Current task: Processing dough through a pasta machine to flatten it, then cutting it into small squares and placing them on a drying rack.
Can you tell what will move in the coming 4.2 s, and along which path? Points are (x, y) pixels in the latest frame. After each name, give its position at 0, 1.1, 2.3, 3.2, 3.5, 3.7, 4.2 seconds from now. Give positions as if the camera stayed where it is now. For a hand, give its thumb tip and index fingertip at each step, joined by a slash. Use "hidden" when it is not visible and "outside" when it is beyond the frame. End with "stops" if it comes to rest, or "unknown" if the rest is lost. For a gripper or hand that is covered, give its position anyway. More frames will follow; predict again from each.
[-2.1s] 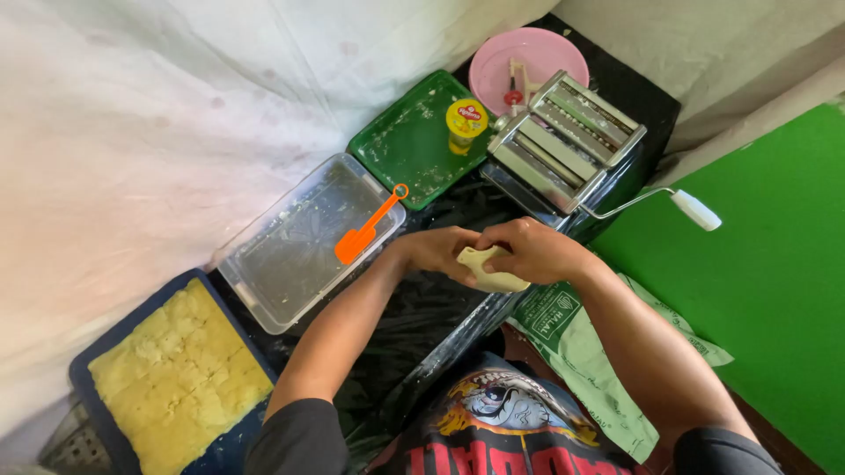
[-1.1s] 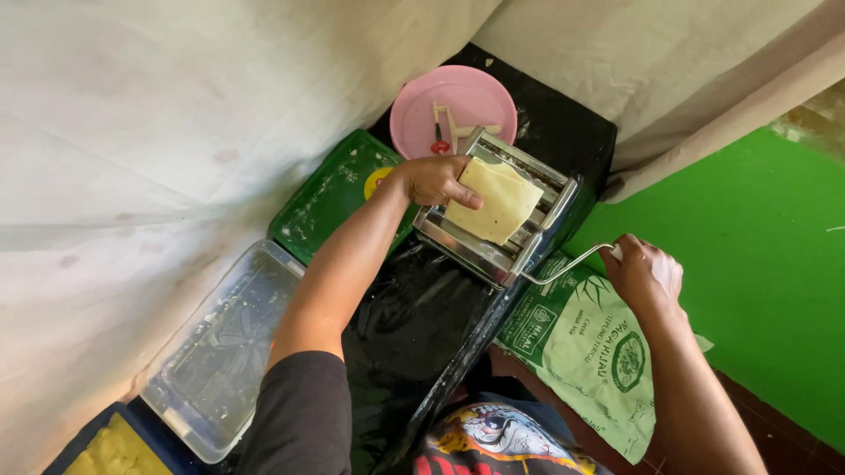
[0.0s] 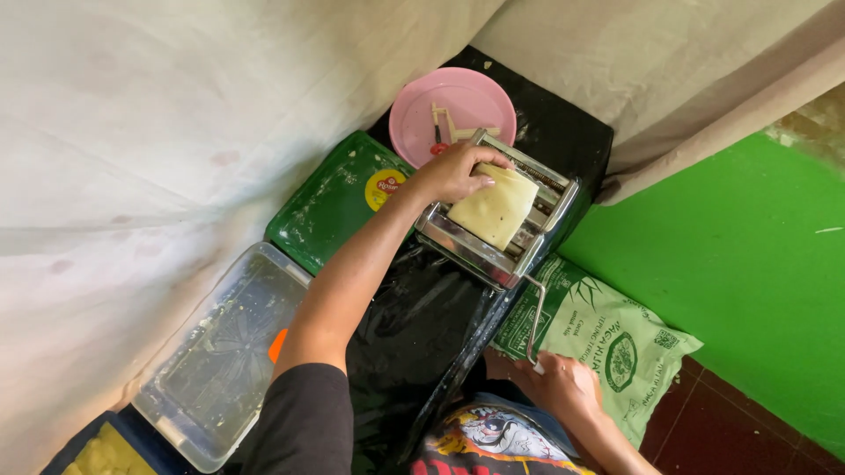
pale yellow dough sheet: (496, 206) (496, 206) (486, 214) (459, 240) (453, 263) (448, 268) (444, 266)
pasta machine crank with white grip: (533, 362) (600, 252) (638, 228) (567, 311) (625, 256) (615, 234) (535, 314)
left hand: (492, 184)/(510, 167) (412, 229)/(463, 201) (405, 235)/(463, 220) (393, 252)/(445, 236) (387, 274)/(440, 259) (382, 281)/(435, 265) (374, 283)/(426, 266)
right hand: (517, 365)/(543, 377) (592, 253)/(597, 257) (638, 225)/(645, 230) (562, 317)/(579, 326) (622, 250)/(636, 263) (616, 238)/(623, 239) (533, 320)/(544, 323)

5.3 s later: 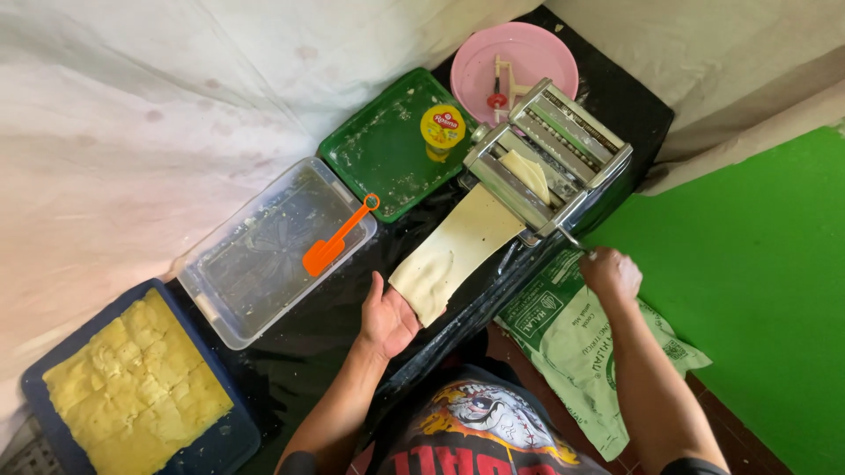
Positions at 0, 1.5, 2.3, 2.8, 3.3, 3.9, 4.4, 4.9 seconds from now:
pale yellow dough sheet: (457, 249) (421, 262) (408, 273) (416, 276) (427, 273) (390, 308) (368, 322) (323, 349)
pasta machine crank with white grip: (586, 252) (670, 220) (554, 326) (659, 244) (645, 280) stops
left hand: (373, 272)/(424, 264) (460, 208)/(495, 206) (446, 191)/(490, 189) (486, 211)/(491, 209) (404, 281)/(405, 274) (336, 331)/(339, 324) (302, 348)/(306, 339) (222, 393)/(227, 379)
right hand: (587, 257)/(592, 253) (663, 223)/(677, 224) (544, 338)/(564, 338) (643, 244)/(670, 251) (505, 309)/(508, 295) (420, 316)/(416, 300) stops

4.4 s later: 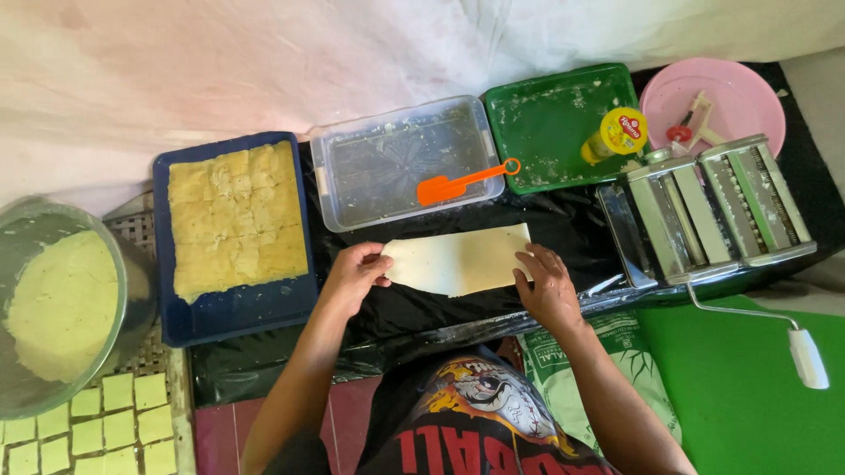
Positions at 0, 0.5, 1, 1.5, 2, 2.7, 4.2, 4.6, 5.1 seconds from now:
pale yellow dough sheet: (457, 260) (411, 267) (444, 261) (445, 262) (441, 269) (443, 259) (442, 254) (451, 252) (457, 256)
left hand: (390, 260)/(393, 253) (315, 268)/(319, 259) (418, 248)/(424, 246) (482, 248)/(469, 255) (498, 209)/(484, 229) (414, 239)/(421, 228) (403, 239)/(407, 237) (457, 217)/(458, 219) (450, 241)/(466, 222)
right hand: (517, 272)/(520, 254) (521, 275)/(523, 257) (524, 277)/(525, 259) (529, 279)/(529, 264) (480, 250)/(490, 248) (488, 258)/(488, 239) (413, 290)/(425, 292) (469, 266)/(480, 269) (472, 267)/(474, 253)

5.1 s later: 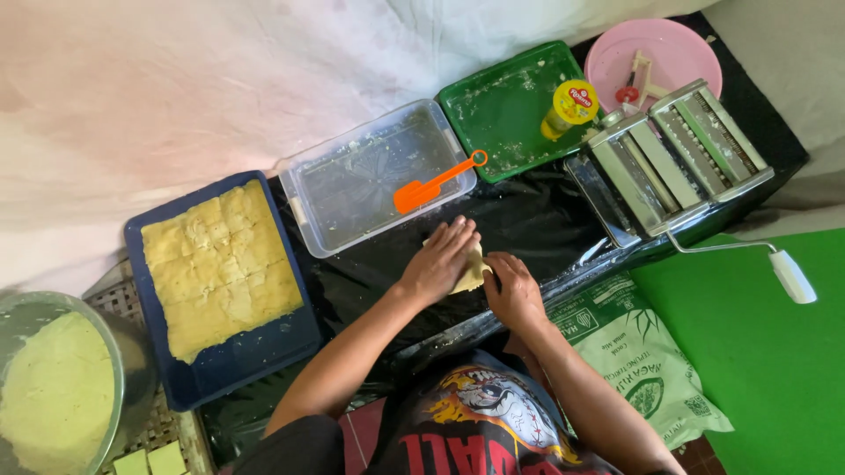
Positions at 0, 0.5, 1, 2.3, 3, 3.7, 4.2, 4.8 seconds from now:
left hand: (460, 252)/(473, 231) (498, 269)/(500, 229) (510, 264)/(514, 227) (408, 279)/(406, 266) (409, 292)/(408, 281) (429, 276)/(425, 262) (460, 287)/(453, 253) (459, 289)/(452, 255)
right hand: (486, 274)/(486, 260) (512, 256)/(512, 245) (517, 254)/(519, 245) (412, 242)/(404, 231) (412, 231)/(413, 245) (459, 223)/(444, 233) (463, 203)/(452, 216) (469, 194)/(463, 208)

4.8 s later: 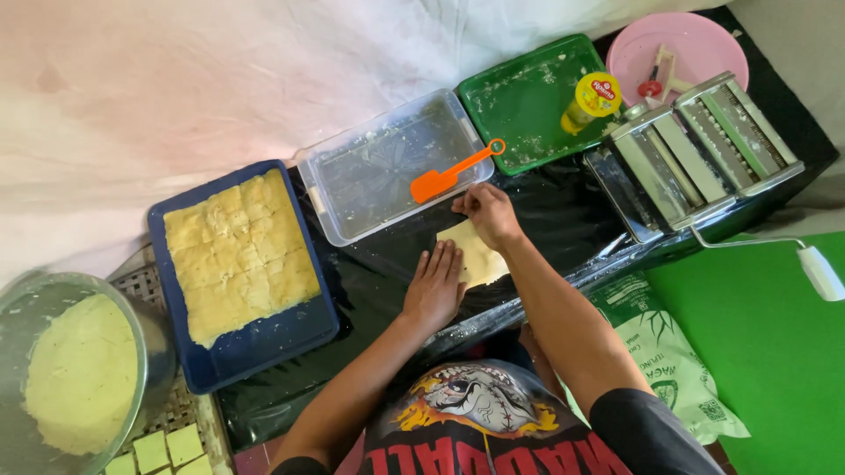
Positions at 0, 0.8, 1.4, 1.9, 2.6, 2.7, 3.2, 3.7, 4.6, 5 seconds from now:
pale yellow dough sheet: (473, 253) (478, 250) (465, 241) (456, 249) (462, 251) (463, 250) (454, 254) (462, 253) (474, 243) (475, 244)
left hand: (463, 285)/(456, 251) (471, 284)/(464, 248) (493, 284)/(488, 257) (487, 298)/(484, 271) (480, 321)/(486, 290) (478, 319)/(486, 290) (467, 299)/(468, 274) (468, 288)/(469, 253) (447, 265)/(443, 252) (463, 270)/(465, 243)
right hand: (471, 189)/(466, 204) (499, 191)/(477, 199) (507, 191)/(489, 199) (465, 195)/(446, 204) (422, 217)/(419, 239) (412, 220)/(416, 239) (442, 192)/(440, 219) (469, 213)/(457, 229) (491, 230)/(500, 212) (503, 186)/(501, 187)

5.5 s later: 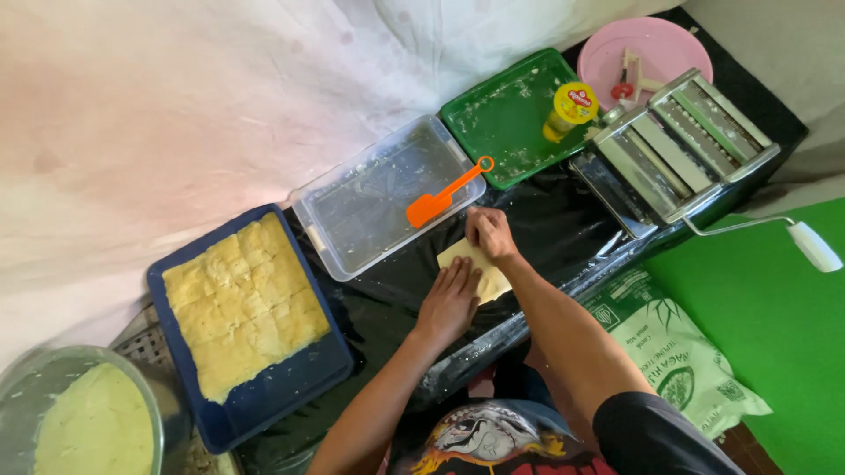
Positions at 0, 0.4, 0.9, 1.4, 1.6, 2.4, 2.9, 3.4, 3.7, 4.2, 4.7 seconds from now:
pale yellow dough sheet: (475, 270) (492, 269) (482, 268) (470, 271) (472, 267) (464, 268) (618, 214) (699, 136) (698, 130) (687, 134) (679, 137)
pasta machine crank with white grip: (790, 222) (790, 222) (790, 222) (790, 222) (790, 222) (790, 222) (790, 222) outside outside (798, 180) (700, 234)
left hand: (477, 296)/(478, 266) (482, 268)/(481, 243) (487, 269)/(477, 232) (468, 273)/(456, 240) (458, 267)/(449, 239) (463, 259)/(472, 243) (591, 225)/(606, 196) (680, 126)/(713, 132) (683, 118)/(713, 126) (671, 124)/(698, 131) (664, 131)/(684, 128)
right hand: (471, 206)/(472, 232) (513, 188)/(493, 209) (499, 216)/(489, 219) (472, 253)/(483, 236) (469, 251)/(478, 242) (476, 258)/(474, 246) (624, 213)/(618, 197) (826, 164)/(835, 157) (797, 193)/(818, 177) (767, 191)/(779, 205) (679, 246)/(686, 254)

